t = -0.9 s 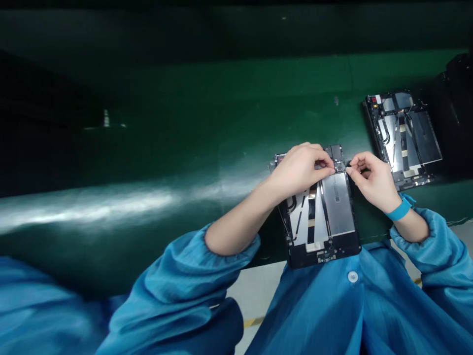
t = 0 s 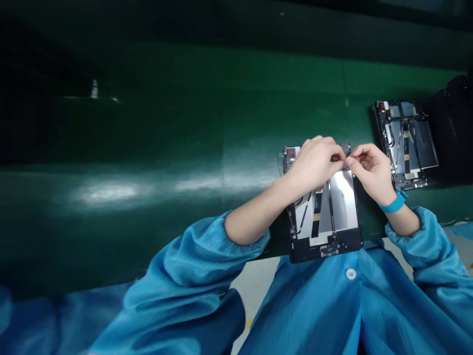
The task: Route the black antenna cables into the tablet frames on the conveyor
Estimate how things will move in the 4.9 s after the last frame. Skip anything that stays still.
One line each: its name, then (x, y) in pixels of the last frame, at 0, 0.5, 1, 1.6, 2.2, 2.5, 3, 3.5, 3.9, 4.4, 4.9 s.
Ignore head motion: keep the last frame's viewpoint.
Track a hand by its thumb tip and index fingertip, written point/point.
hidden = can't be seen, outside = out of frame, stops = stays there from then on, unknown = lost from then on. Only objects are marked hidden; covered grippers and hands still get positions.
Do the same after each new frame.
long thin black antenna cable: (287, 207) (287, 207) (287, 207) (281, 196) (294, 210) (289, 204) (289, 198) (289, 194) (291, 190) (288, 184) (288, 180)
left hand: (343, 162)/(342, 166) (341, 161)/(338, 166) (339, 161)/(338, 166) (279, 194)/(285, 194) (286, 212)/(268, 173) (296, 222)/(287, 186) (294, 209)/(285, 182) (293, 203)/(283, 181) (292, 195)/(283, 182) (288, 186)/(279, 171) (298, 171)/(279, 165)
right hand: (346, 161)/(353, 159) (342, 166)/(352, 159) (345, 167)/(350, 160) (345, 158)/(350, 154) (311, 207)/(308, 215) (299, 194)/(296, 206) (296, 187)/(292, 200) (296, 178)/(292, 189) (295, 176)/(292, 185) (298, 166)/(293, 168) (302, 165)/(294, 167)

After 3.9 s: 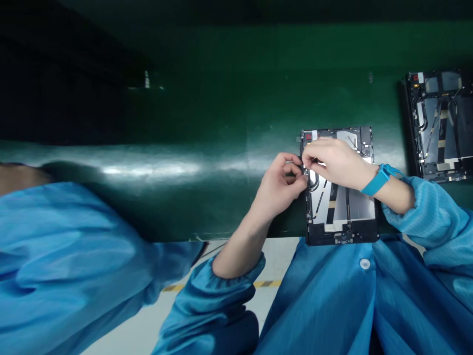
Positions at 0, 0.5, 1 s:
long thin black antenna cable: (305, 175) (303, 168) (303, 164)
left hand: (308, 180)/(300, 167) (305, 171)/(296, 155) (314, 156)/(296, 150)
right hand: (312, 161)/(308, 171) (315, 151)/(310, 152) (319, 150)/(310, 151)

